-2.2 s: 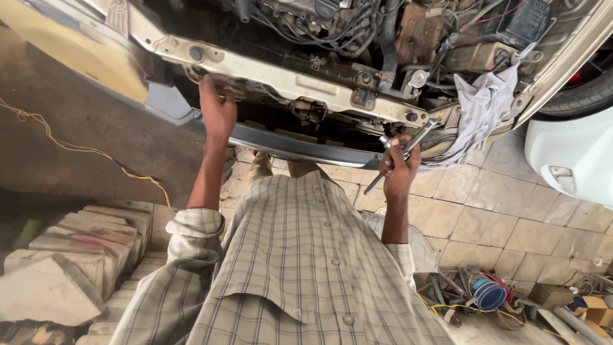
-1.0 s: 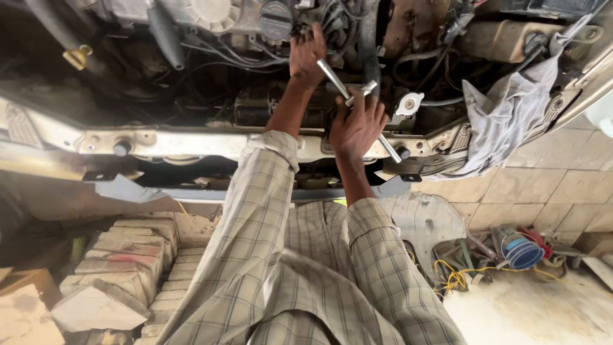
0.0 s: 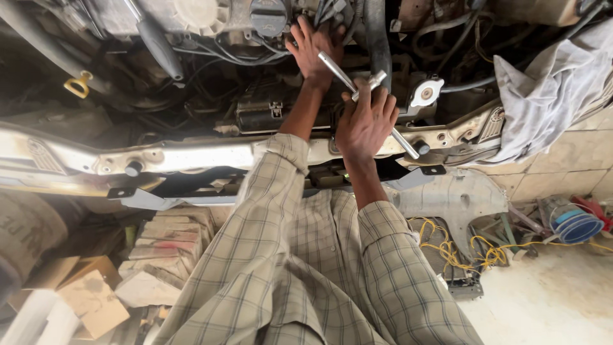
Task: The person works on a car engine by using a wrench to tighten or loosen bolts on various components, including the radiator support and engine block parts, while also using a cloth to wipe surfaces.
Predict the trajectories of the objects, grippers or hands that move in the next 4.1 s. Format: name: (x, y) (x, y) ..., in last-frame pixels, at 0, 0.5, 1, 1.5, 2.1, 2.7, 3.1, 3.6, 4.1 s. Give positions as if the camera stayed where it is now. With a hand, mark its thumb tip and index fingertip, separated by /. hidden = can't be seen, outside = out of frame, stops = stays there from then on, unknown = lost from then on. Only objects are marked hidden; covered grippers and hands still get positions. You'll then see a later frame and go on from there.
chrome sliding T-handle socket wrench: (367, 103) (360, 102) (359, 99) (363, 104) (366, 113) (400, 112) (385, 137) (331, 177) (323, 181)
small dark metal fitting: hidden hidden hidden (306, 62) (298, 90) (295, 95) (297, 101) (286, 167) (281, 172)
left hand: (337, 33)/(320, 28) (341, 26)/(313, 17) (338, 22)/(319, 18) (302, 69)/(303, 66) (285, 104)/(287, 80) (296, 102)/(287, 86) (287, 110)/(294, 92) (285, 176)/(287, 155) (286, 178)/(284, 164)
right hand: (351, 93)/(357, 80) (350, 88)/(354, 82) (345, 90)/(354, 82) (352, 100)/(358, 83) (351, 105)/(363, 90) (389, 108)/(407, 89) (401, 138)/(389, 121) (318, 168)/(323, 160) (299, 174)/(313, 165)

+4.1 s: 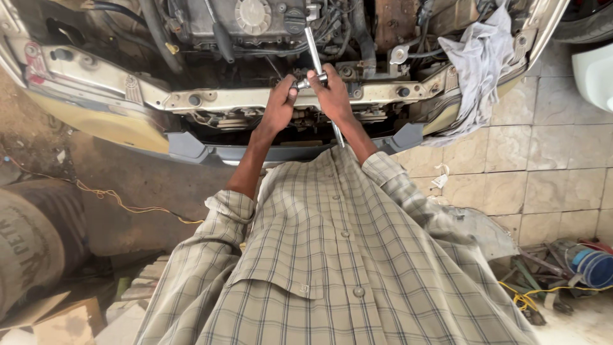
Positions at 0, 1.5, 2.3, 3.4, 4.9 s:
small dark metal fitting: (294, 86) (296, 59) (293, 75) (295, 75) (296, 70)
left hand: (298, 86)/(296, 84) (298, 55)/(300, 57) (296, 71)/(295, 69) (297, 68)/(298, 71) (284, 58)/(297, 60)
right hand: (307, 70)/(316, 76) (309, 54)/(307, 60) (307, 63)/(310, 69) (311, 69)/(312, 76) (316, 67)/(316, 72)

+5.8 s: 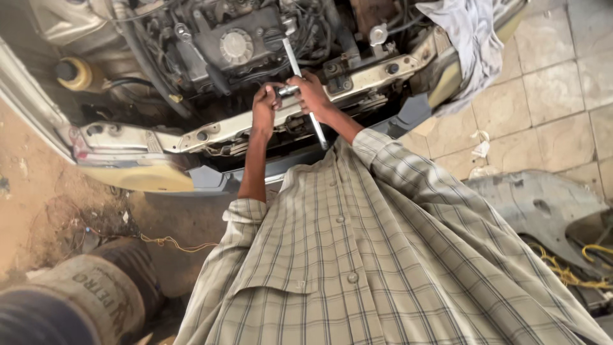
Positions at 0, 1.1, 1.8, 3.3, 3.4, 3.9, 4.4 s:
chrome sliding T-handle socket wrench: (305, 92) (303, 95) (406, 48) (437, 28) stops
small dark metal fitting: (279, 91) (285, 102) (255, 84) hidden hidden hidden hidden
left hand: (269, 84)/(282, 88) (285, 88)/(284, 94) (253, 72)/(256, 74) (301, 64)/(297, 57) (302, 63)/(299, 55) (309, 67)/(302, 79) (305, 66)/(300, 74)
right hand: (290, 83)/(294, 87) (295, 93)/(300, 89) (394, 51)/(412, 42) (421, 21)/(423, 26) stops

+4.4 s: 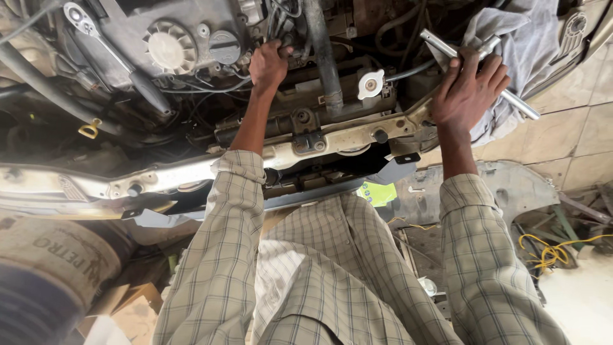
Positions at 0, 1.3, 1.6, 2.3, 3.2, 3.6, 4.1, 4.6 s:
chrome sliding T-handle socket wrench: (479, 74) (477, 77) (479, 79) (470, 64) (444, 85) (371, 161) (374, 236) hidden
left hand: (288, 47)/(280, 56) (290, 36)/(292, 55) (291, 38)/(290, 51) (192, 188)/(170, 175) (222, 255)/(205, 249) (154, 242)/(139, 239) (158, 207)/(146, 203) (144, 199)/(121, 190)
right hand: (462, 63)/(465, 56) (456, 67)/(460, 57) (455, 65)/(463, 53) (447, 52)/(453, 43) (410, 72)/(421, 59) (384, 151)/(374, 156) (383, 230)/(372, 228) (364, 216)/(356, 217)

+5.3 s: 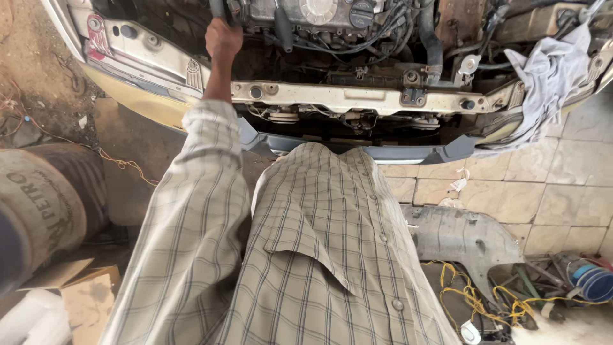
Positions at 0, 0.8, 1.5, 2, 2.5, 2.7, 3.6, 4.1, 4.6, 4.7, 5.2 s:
chrome sliding T-handle socket wrench: hidden hidden hidden (439, 141) (371, 50) (369, 56) (377, 68) (377, 63) stops
left hand: (238, 25)/(225, 27) (235, 26)/(231, 29) (241, 46)/(238, 48) (243, 52)/(231, 45) (253, 46)/(249, 49) (255, 45)/(252, 50) (246, 92)/(248, 91) (288, 103)/(280, 105) (297, 104)/(287, 111) (306, 100)/(295, 105) (296, 97)/(295, 100)
right hand: (408, 187)/(400, 189) (410, 183)/(406, 183) (418, 185)/(418, 185) (432, 138)/(437, 134) (360, 53)/(363, 39) (355, 56)/(360, 46) (361, 66)/(366, 61) (361, 63)/(367, 59) stops

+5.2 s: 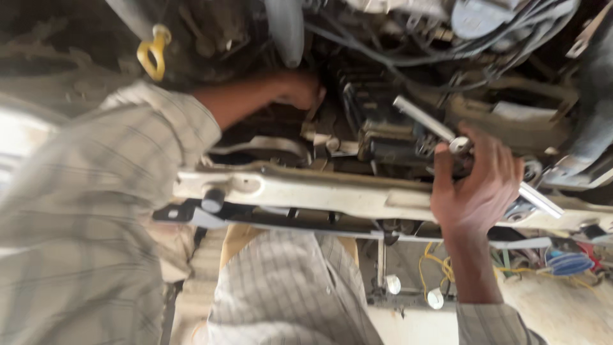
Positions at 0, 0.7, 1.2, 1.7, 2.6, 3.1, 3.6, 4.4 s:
chrome sliding T-handle socket wrench: (476, 156) (482, 163) (486, 160) (487, 160) (485, 162) (484, 169) (458, 168) (470, 136)
left hand: (314, 101)/(313, 93) (295, 54)/(298, 45) (282, 72)/(285, 66) (261, 89)/(264, 64) (293, 68)/(291, 49) (313, 67)/(308, 52) (312, 70)/(302, 57) (326, 74)/(304, 68)
right hand: (448, 149)/(464, 135) (450, 153)/(466, 137) (450, 149)/(468, 135) (457, 157)/(470, 140) (450, 152)/(466, 138) (451, 154)/(466, 138) (435, 157)/(451, 141) (440, 126)/(453, 111)

